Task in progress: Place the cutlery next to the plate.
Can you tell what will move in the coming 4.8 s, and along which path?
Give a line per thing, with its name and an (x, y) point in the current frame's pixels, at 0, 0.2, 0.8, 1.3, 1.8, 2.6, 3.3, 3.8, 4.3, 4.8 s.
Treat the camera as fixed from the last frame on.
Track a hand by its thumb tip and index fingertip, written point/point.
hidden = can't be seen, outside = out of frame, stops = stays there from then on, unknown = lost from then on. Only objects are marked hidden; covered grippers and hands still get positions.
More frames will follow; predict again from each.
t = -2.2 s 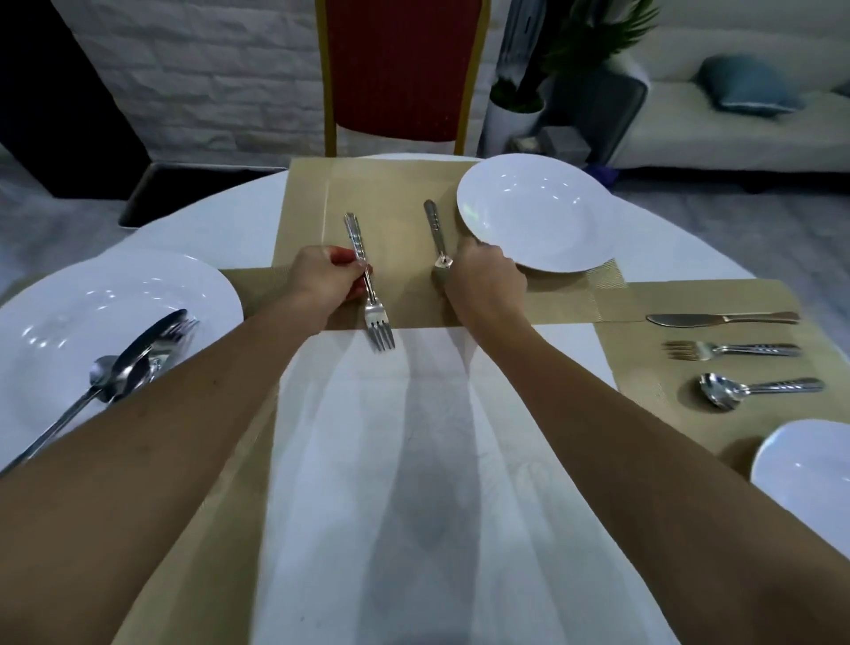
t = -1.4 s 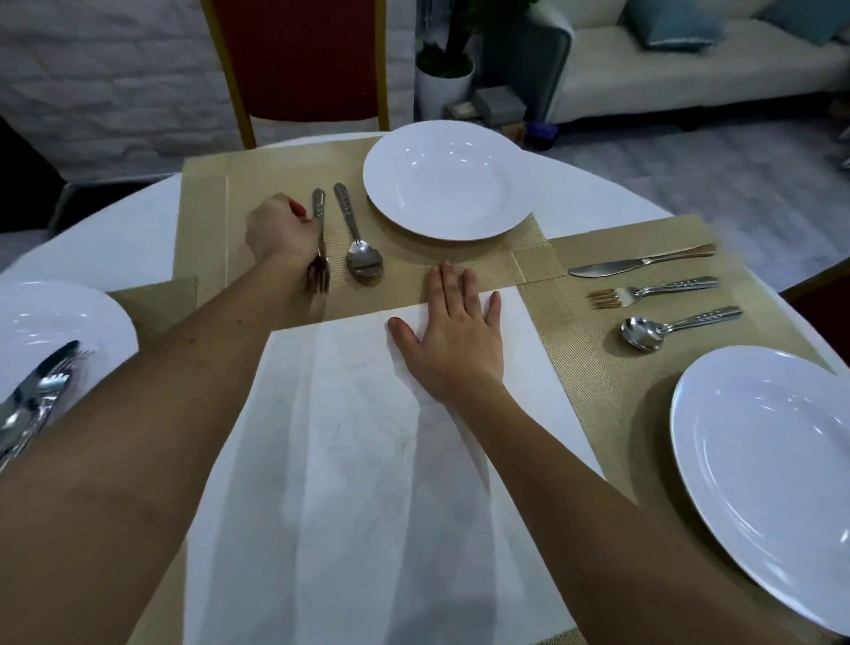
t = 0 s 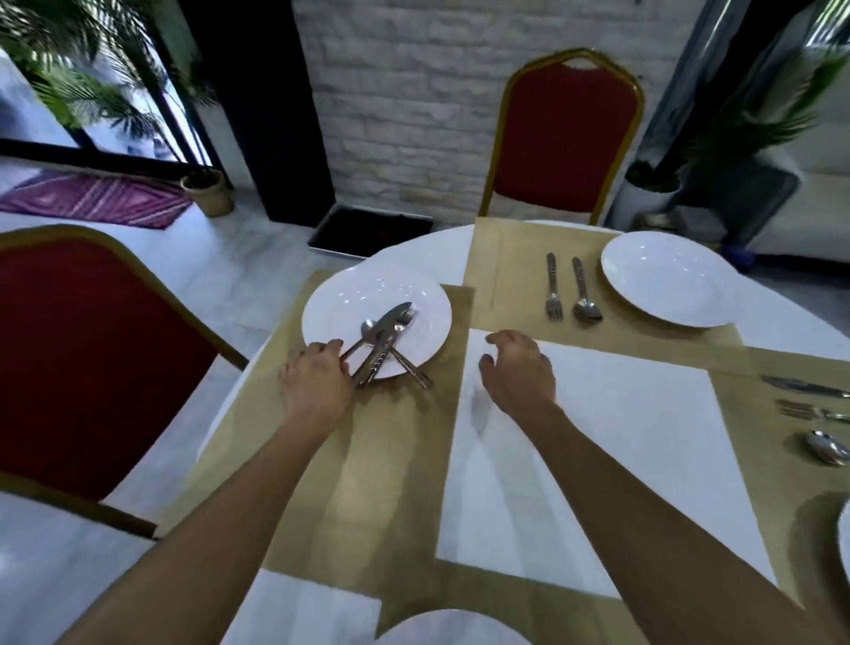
silver table knife: (372, 332) (369, 335) (358, 322) (495, 276) (526, 273) (524, 285) (514, 282) stops
silver spoon: (397, 355) (397, 355) (397, 355) (397, 355) (397, 355) (397, 355) (380, 345) (400, 378) (329, 405) (325, 399)
left hand: (340, 362)/(338, 345) (333, 367)/(333, 355) (303, 315)/(308, 314) (466, 205)/(468, 193) (507, 329)/(491, 300) (488, 335)/(488, 297) (371, 362)/(376, 355) (314, 389)/(316, 369) (267, 495)/(247, 451) (265, 493)/(243, 449)
right hand: (488, 352)/(490, 335) (432, 357)/(426, 349) (380, 306)/(371, 291) (503, 285)/(497, 277) (531, 268)/(532, 268) (534, 280)/(529, 289) (396, 357)/(405, 354) (396, 396)/(399, 398) (308, 403)/(308, 402) (321, 387)/(316, 401)

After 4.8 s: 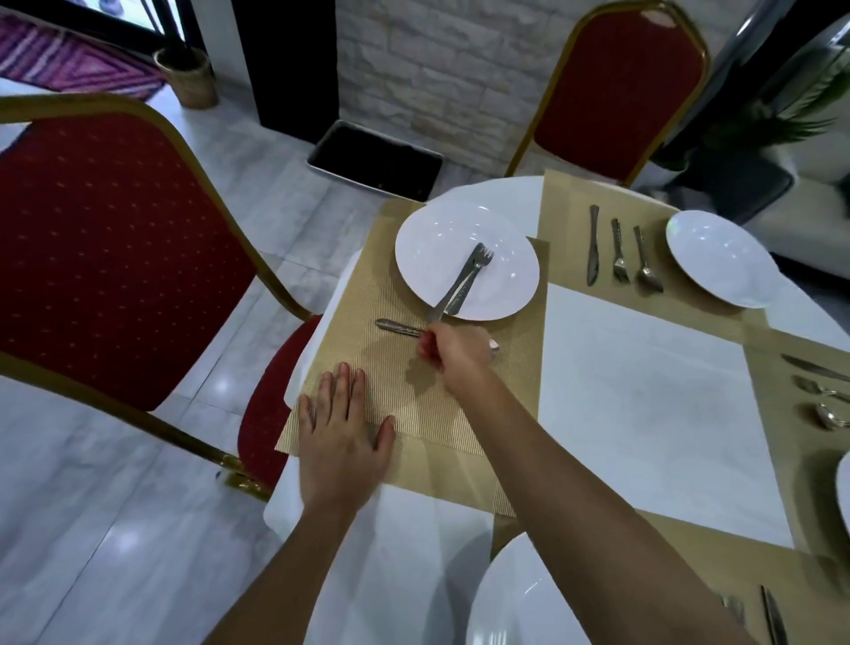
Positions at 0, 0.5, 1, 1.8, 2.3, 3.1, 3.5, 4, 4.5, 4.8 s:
silver fork: (469, 283) (469, 283) (476, 294) (428, 353) (426, 372) stops
silver table knife: (457, 283) (457, 283) (457, 283) (457, 283) (457, 283) (457, 283) (453, 283) (422, 318) (408, 392) (415, 394)
left hand: (387, 417)/(353, 374) (389, 414)/(355, 374) (389, 414)/(354, 372) (387, 438)/(348, 395) (382, 452)/(345, 407) stops
right hand: (430, 324)/(429, 336) (486, 270)/(479, 275) (475, 285)/(481, 277) (437, 351)/(437, 356) (427, 368)/(425, 374) (469, 324)/(462, 331) (473, 281)/(442, 276) (429, 329)/(421, 319) (404, 394)/(408, 386) (409, 392)/(413, 386)

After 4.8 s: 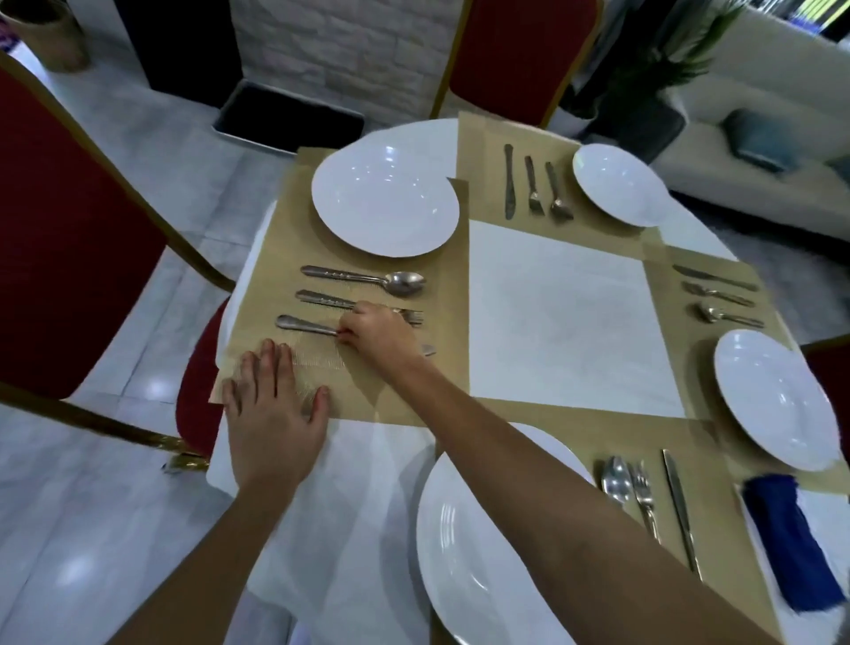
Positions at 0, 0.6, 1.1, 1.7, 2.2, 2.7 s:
folded blue cloth: (792, 541) (792, 541) (792, 541) (783, 551) outside outside
left hand: (319, 388)/(278, 352) (439, 380)/(410, 337) (764, 508)/(745, 458) (778, 522)/(770, 502) outside outside
right hand: (344, 331)/(349, 327) (544, 361)/(544, 322) (804, 520)/(795, 484) (839, 580)/(832, 577) outside outside

